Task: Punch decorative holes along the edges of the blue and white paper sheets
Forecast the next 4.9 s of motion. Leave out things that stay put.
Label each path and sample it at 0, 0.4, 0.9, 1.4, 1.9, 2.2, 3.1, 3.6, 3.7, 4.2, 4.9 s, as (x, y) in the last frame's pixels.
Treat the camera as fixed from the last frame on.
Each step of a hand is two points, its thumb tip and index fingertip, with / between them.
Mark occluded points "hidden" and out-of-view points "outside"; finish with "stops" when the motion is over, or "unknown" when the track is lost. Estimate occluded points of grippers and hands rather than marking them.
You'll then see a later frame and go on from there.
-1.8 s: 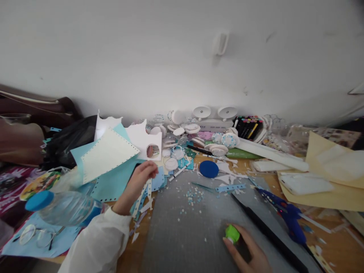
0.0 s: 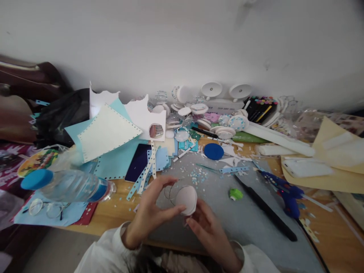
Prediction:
white foam disc with wire loops: (186, 200) (173, 194) (176, 203) (188, 201) (189, 205) (188, 203) (190, 205) (189, 202) (188, 201) (191, 206) (191, 208)
left hand: (180, 205)/(175, 181) (168, 198)/(161, 177) (171, 209)/(167, 186) (193, 216)/(189, 179) (200, 235)/(197, 184) (201, 235)/(196, 186) (191, 210)/(198, 191) (193, 212)/(197, 189) (194, 217)/(195, 186) (198, 208)/(199, 192) (196, 212)/(199, 194)
right hand: (190, 217)/(187, 204) (221, 197)/(216, 198) (221, 155)/(223, 146) (203, 198)/(197, 195) (201, 205)/(197, 207) (212, 210)/(209, 193) (198, 225)/(201, 194) (200, 224)/(205, 193) (200, 222)/(205, 193) (197, 230)/(201, 194) (197, 225)/(201, 190)

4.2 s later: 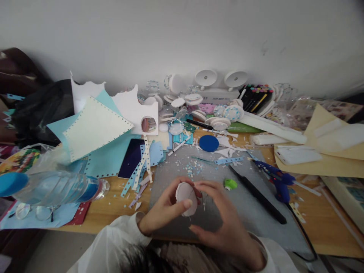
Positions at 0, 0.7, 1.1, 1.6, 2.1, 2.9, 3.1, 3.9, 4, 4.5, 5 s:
small green hole punch: (230, 184) (230, 184) (230, 184) (230, 184) (210, 154) (191, 142) stops
white foam disc with wire loops: (186, 199) (186, 202) (186, 202) (177, 194) (166, 201) (184, 202) (184, 202) (185, 204) stops
teal tweezers: (205, 160) (205, 160) (205, 160) (205, 160) (205, 160) (207, 156) (221, 166) (224, 271) (222, 256) (225, 186) (212, 173)
left hand: (191, 204)/(193, 186) (189, 207)/(193, 188) (188, 210)/(193, 189) (181, 204)/(183, 178) (174, 218)/(170, 190) (196, 225)/(188, 193) (196, 233)/(188, 187) (190, 218)/(190, 221) (187, 215)/(188, 220) (169, 172)/(169, 180) (179, 188)/(182, 179)
right hand: (191, 223)/(195, 189) (191, 219)/(195, 185) (198, 212)/(197, 190) (220, 191)/(221, 177) (208, 157)/(209, 149) (212, 159)/(211, 159) (218, 164)/(215, 162) (207, 235)/(211, 238) (206, 233)/(211, 236) (214, 185)/(218, 182) (202, 176)/(206, 178)

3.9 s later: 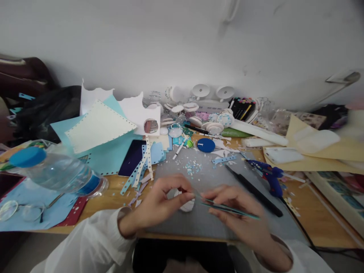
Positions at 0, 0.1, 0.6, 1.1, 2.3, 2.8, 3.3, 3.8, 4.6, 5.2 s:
white foam disc with wire loops: (186, 203) (186, 203) (186, 203) (186, 203) (186, 203) (186, 203) (186, 203) (186, 203) (187, 206) (184, 192)
teal tweezers: (229, 209) (224, 197) (213, 143) (207, 151) (198, 150) (196, 150) (196, 150) (203, 142) (203, 143) (194, 144)
left hand: (195, 196)/(194, 201) (191, 195)/(192, 201) (172, 164)/(172, 171) (181, 181)/(183, 173) (186, 179)/(188, 175) (184, 176)/(186, 176) (185, 177)/(186, 179) (176, 167)/(176, 170) (184, 187)/(188, 187) (181, 172)/(186, 175)
right hand: (211, 211)/(216, 208) (209, 212)/(215, 208) (214, 173)/(218, 169) (202, 171)/(206, 173) (199, 176)/(203, 173) (198, 174)/(202, 173) (198, 174)/(203, 173) (214, 160)/(219, 164) (211, 162)/(216, 164) (198, 171)/(199, 170)

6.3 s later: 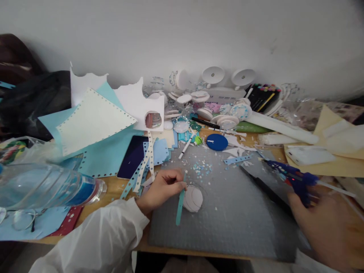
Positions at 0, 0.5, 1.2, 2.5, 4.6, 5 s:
teal tweezers: (181, 202) (182, 201) (182, 199) (183, 202) (188, 234) (224, 258)
blue hot glue gun: (297, 180) (330, 171) (227, 165) (224, 171) (297, 183) (297, 183)
left hand: (187, 184)/(180, 192) (188, 184)/(179, 191) (188, 186)/(176, 190) (188, 191)/(179, 194) (192, 203)/(182, 215) (220, 215)/(217, 231)

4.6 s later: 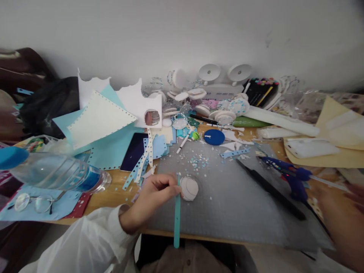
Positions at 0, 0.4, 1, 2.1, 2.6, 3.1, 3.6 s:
teal tweezers: (177, 213) (206, 231) (232, 186) (223, 163) (223, 164) (219, 163) (214, 164)
left hand: (182, 188)/(173, 198) (204, 196)/(202, 210) (204, 180)/(206, 177) (189, 196)/(189, 178) (189, 197)/(189, 177) (189, 195)/(188, 179) (188, 194)/(188, 183)

